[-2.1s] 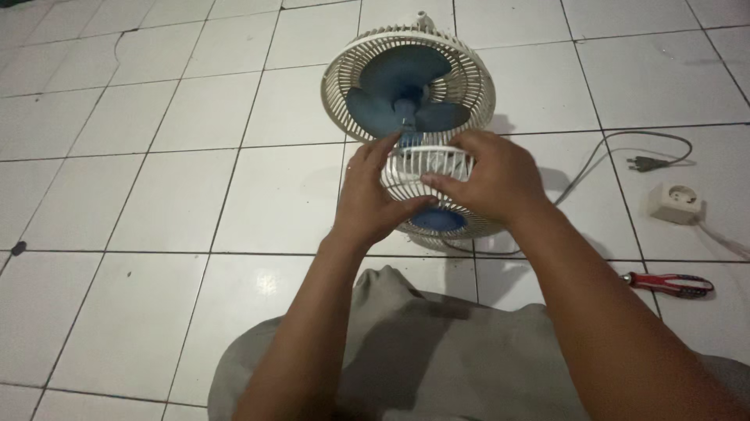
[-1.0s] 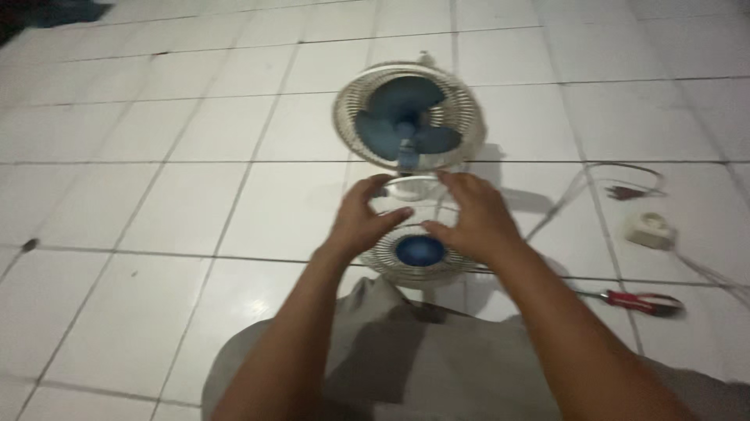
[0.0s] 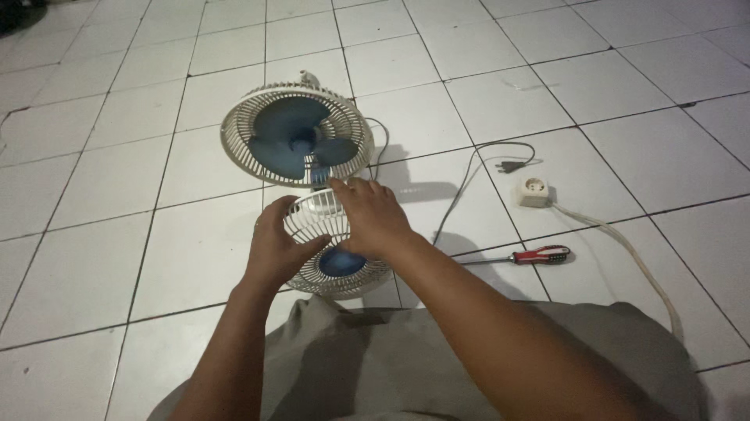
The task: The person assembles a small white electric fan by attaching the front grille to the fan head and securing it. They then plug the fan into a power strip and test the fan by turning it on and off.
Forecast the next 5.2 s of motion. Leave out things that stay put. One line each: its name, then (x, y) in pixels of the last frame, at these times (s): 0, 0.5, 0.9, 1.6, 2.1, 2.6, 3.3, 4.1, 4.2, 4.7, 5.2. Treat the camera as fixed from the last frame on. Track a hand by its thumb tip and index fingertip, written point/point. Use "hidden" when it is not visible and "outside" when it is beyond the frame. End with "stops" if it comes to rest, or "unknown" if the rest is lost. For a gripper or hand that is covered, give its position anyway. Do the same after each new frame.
white front fan grille with blue center: (340, 246) (339, 242) (335, 232) (310, 163) (312, 156) (314, 157) (312, 161) (303, 146) (302, 145) (306, 141) (311, 149)
small white fan with blue blades: (298, 136) (298, 136) (298, 136) (298, 136) (298, 136) (298, 136) (298, 136) (298, 136) (307, 131) (311, 132) (318, 143)
left hand: (327, 241)/(294, 198) (331, 243)/(290, 195) (319, 256)/(278, 222) (273, 187)/(234, 168) (268, 180)/(235, 165) (268, 181)/(240, 162) (263, 175)/(233, 153) (260, 161)/(198, 138) (258, 158)/(198, 135) (275, 152)/(227, 118) (285, 169)/(213, 129)
right hand: (342, 245)/(333, 178) (340, 251)/(333, 178) (346, 239)/(348, 175) (356, 176)/(386, 135) (354, 171)/(385, 127) (356, 172)/(386, 135) (358, 174)/(380, 147) (341, 176)/(373, 139) (338, 174)/(394, 133) (344, 177)/(368, 140) (345, 186)/(368, 136)

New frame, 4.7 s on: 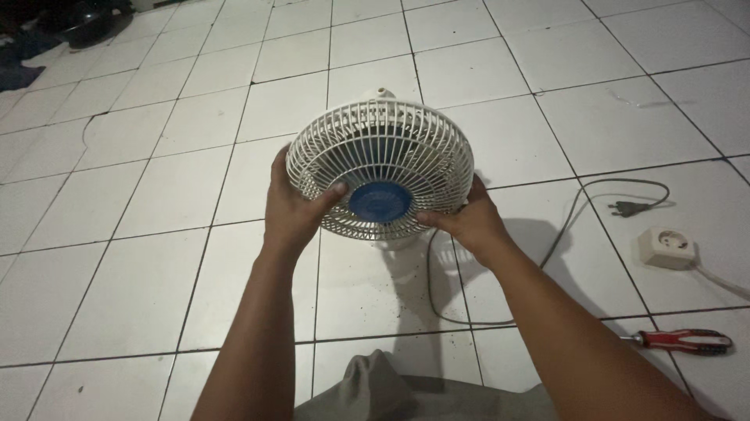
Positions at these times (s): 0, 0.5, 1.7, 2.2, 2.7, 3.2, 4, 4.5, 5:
white front fan grille with blue center: (380, 174) (385, 184) (382, 189) (383, 189) (381, 192) (381, 191) (380, 192) (378, 182) (376, 184)
small white fan with blue blades: (380, 152) (386, 164) stops
left hand: (344, 188)/(295, 145) (355, 208)/(280, 157) (354, 206)/(270, 166) (354, 209)/(274, 170) (351, 206)/(276, 169) (349, 207)/(277, 170) (349, 206)/(282, 167) (355, 224)/(274, 159) (354, 223)/(292, 169)
right hand: (420, 217)/(451, 173) (420, 229)/(453, 169) (412, 232)/(470, 172) (412, 229)/(471, 172) (408, 233)/(463, 181) (405, 231)/(454, 176) (405, 234)/(451, 177) (411, 227)/(456, 173) (411, 224)/(453, 171)

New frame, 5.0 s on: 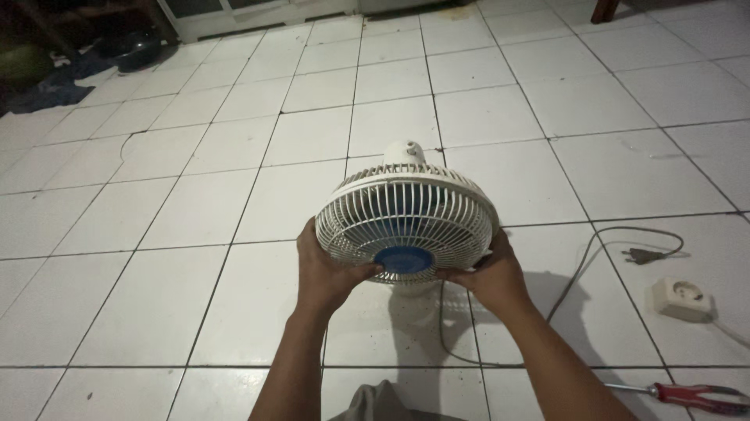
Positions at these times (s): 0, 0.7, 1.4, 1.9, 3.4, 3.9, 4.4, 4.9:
left hand: (381, 269)/(325, 214) (388, 264)/(297, 216) (391, 272)/(317, 210) (386, 266)/(311, 205) (381, 272)/(301, 218) (369, 261)/(313, 229) (366, 261)/(310, 228) (374, 260)/(311, 225)
right hand: (436, 272)/(478, 222) (444, 275)/(477, 221) (443, 273)/(471, 222) (450, 264)/(483, 217) (446, 267)/(471, 204) (447, 261)/(480, 199) (460, 264)/(511, 240) (452, 257)/(497, 241)

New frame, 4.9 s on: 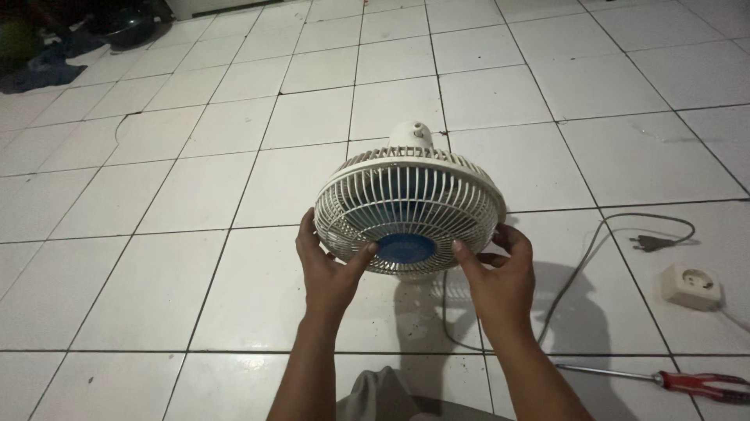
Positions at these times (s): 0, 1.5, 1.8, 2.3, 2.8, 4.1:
white front fan grille with blue center: (407, 221) (409, 221) (408, 222) (409, 221) (411, 219) (425, 305)
left hand: (376, 247)/(310, 210) (390, 252)/(312, 216) (391, 253)/(312, 222) (393, 254)/(310, 220) (393, 254)/(315, 219) (281, 259)/(308, 245)
right hand: (457, 245)/(502, 229) (469, 241)/(503, 232) (468, 237)/(502, 227) (472, 239)/(503, 231) (479, 231)/(512, 219) (515, 345)/(516, 303)

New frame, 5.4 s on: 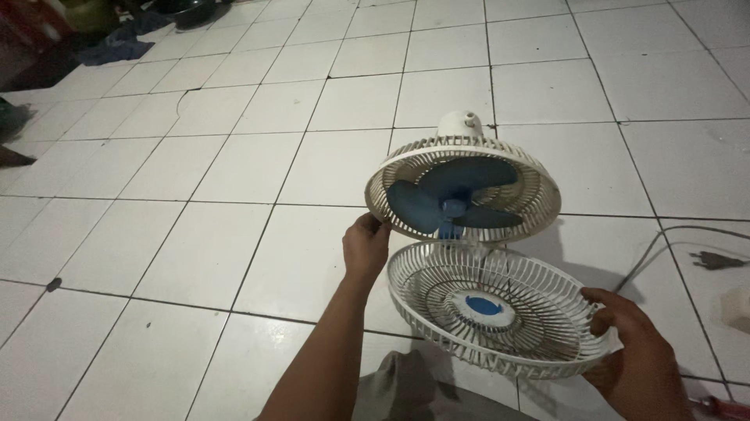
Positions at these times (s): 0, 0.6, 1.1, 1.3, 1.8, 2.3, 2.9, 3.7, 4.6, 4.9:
white front fan grille with blue center: (495, 310) (497, 306) (495, 309) (493, 308) (499, 317) (498, 306) (501, 283) (513, 271) (529, 285) (542, 310)
left hand: (388, 220)/(383, 215) (373, 183)/(369, 176) (374, 185)/(381, 167) (376, 186)/(384, 164) (402, 229)/(391, 225) (386, 244)/(412, 242) (386, 241)/(409, 249) (427, 267)/(420, 236) (466, 289)/(446, 236) (500, 326)/(485, 260)
right hand: (576, 359)/(596, 325) (566, 353)/(599, 327) (566, 359)/(592, 325) (567, 361)/(587, 311) (586, 372)/(596, 335) (578, 363)/(591, 303) (575, 316)/(582, 315) (577, 317)/(603, 302) (588, 336)/(590, 308) (608, 298)/(613, 255)

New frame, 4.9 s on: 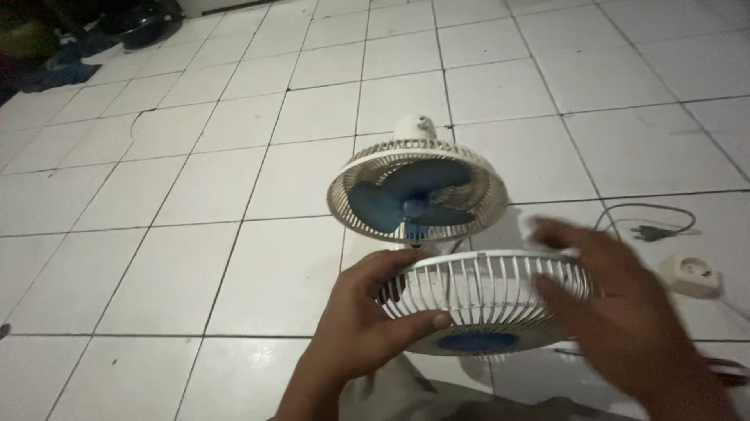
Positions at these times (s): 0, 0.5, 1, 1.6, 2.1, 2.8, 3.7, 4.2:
white front fan grille with blue center: (483, 302) (468, 301) (459, 309) (458, 265) (428, 249) (429, 249) (424, 236) (425, 234)
small white fan with blue blades: (416, 191) (416, 191) (416, 191) (416, 191) (416, 191) (416, 191) (431, 195) (438, 196)
left hand: (445, 322)/(429, 259) (438, 326)/(424, 274) (405, 275)/(412, 284) (341, 238)/(359, 238) (355, 200)/(355, 188) (381, 210)/(363, 182) (394, 193)/(357, 162) (410, 199)/(364, 160)
right hand: (544, 284)/(546, 244) (502, 263)/(513, 262) (481, 271)/(500, 274) (520, 283)/(535, 258) (489, 282)/(486, 267) (470, 294)/(476, 277) (453, 280)/(465, 261) (452, 278)/(468, 261)

